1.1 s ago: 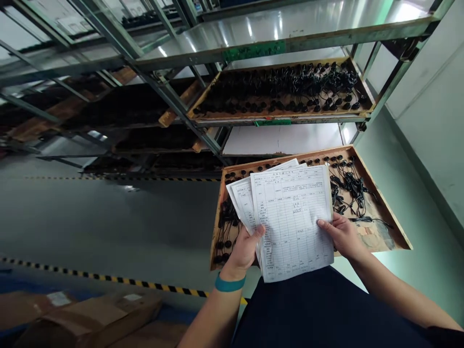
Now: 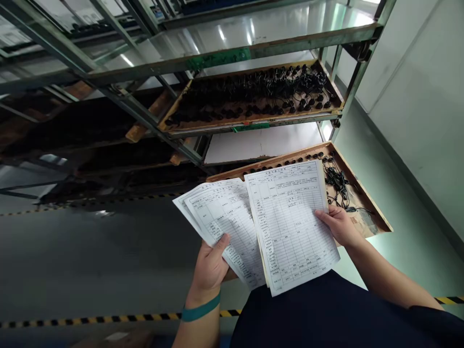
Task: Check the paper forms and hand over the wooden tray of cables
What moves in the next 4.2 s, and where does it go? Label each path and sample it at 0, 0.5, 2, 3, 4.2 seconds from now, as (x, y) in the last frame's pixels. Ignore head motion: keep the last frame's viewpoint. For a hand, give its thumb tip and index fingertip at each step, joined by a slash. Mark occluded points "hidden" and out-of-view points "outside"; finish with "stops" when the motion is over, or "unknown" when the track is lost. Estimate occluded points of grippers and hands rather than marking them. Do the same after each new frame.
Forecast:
stack of paper forms: (267, 226) (263, 231) (255, 225) (273, 228) (270, 227)
left hand: (224, 232)/(217, 213) (222, 239)/(217, 219) (212, 231)/(222, 218) (204, 232)/(213, 213) (197, 233)/(212, 221)
right hand: (316, 212)/(312, 213) (313, 216)/(309, 217) (293, 220)/(290, 212) (319, 215)/(317, 209) (320, 213)/(318, 206)

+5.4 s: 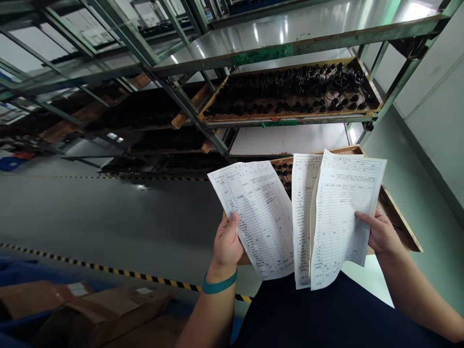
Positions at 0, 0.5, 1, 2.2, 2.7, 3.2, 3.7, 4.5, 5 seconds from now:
stack of paper forms: (303, 217) (328, 229) (318, 230) (308, 216) (308, 216) (307, 207) (309, 204) (307, 204) (302, 207)
left hand: (231, 212)/(238, 197) (310, 210)/(321, 213) (296, 205)/(301, 206) unknown
right hand: (356, 212)/(354, 203) (338, 224)/(333, 224) (328, 225)/(323, 221) (325, 218)/(324, 213) (326, 218)/(324, 213) (352, 207)/(349, 202) (356, 207)/(355, 200) (355, 206)/(353, 199) (355, 208)/(350, 201)

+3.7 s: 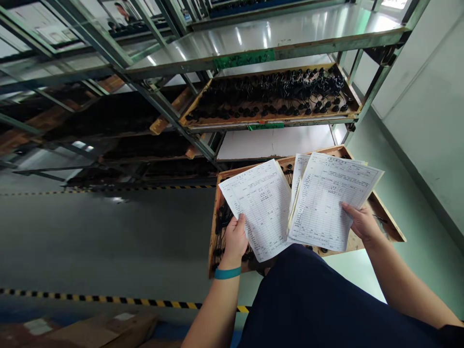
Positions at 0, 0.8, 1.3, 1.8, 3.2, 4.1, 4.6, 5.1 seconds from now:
stack of paper forms: (299, 205) (297, 205) (293, 209) (302, 208) (306, 212) stops
left hand: (244, 213)/(247, 206) (243, 215)/(245, 206) (246, 216)/(248, 208) (246, 218)/(248, 206) (257, 219)/(258, 207) stops
right hand: (344, 204)/(343, 198) (342, 204)/(340, 197) (342, 205)/(338, 199) (353, 205)/(350, 197) (356, 209)/(351, 202) stops

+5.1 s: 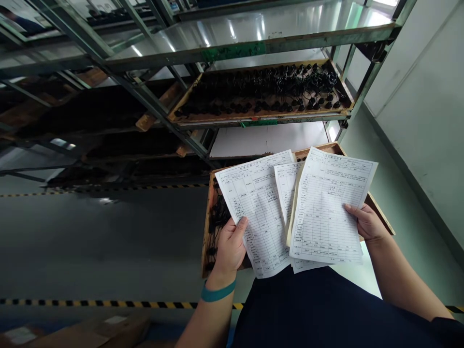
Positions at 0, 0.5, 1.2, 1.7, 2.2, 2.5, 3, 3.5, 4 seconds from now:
stack of paper forms: (298, 210) (298, 212) (297, 211) (304, 219) (303, 213) (301, 215) (301, 214) (297, 216) (296, 216)
left hand: (244, 218)/(246, 203) (245, 217)/(247, 204) (257, 213)/(256, 202) (283, 220)/(281, 212) (281, 214)/(274, 203) (281, 214)/(274, 202) (279, 214)/(270, 200) stops
right hand: (346, 205)/(341, 199) (349, 206)/(344, 199) (347, 209)/(341, 201) (332, 217)/(327, 212) (348, 215)/(343, 210) (345, 215)/(340, 210) (343, 216)/(338, 211) (337, 219)/(332, 213) (337, 218)/(331, 212)

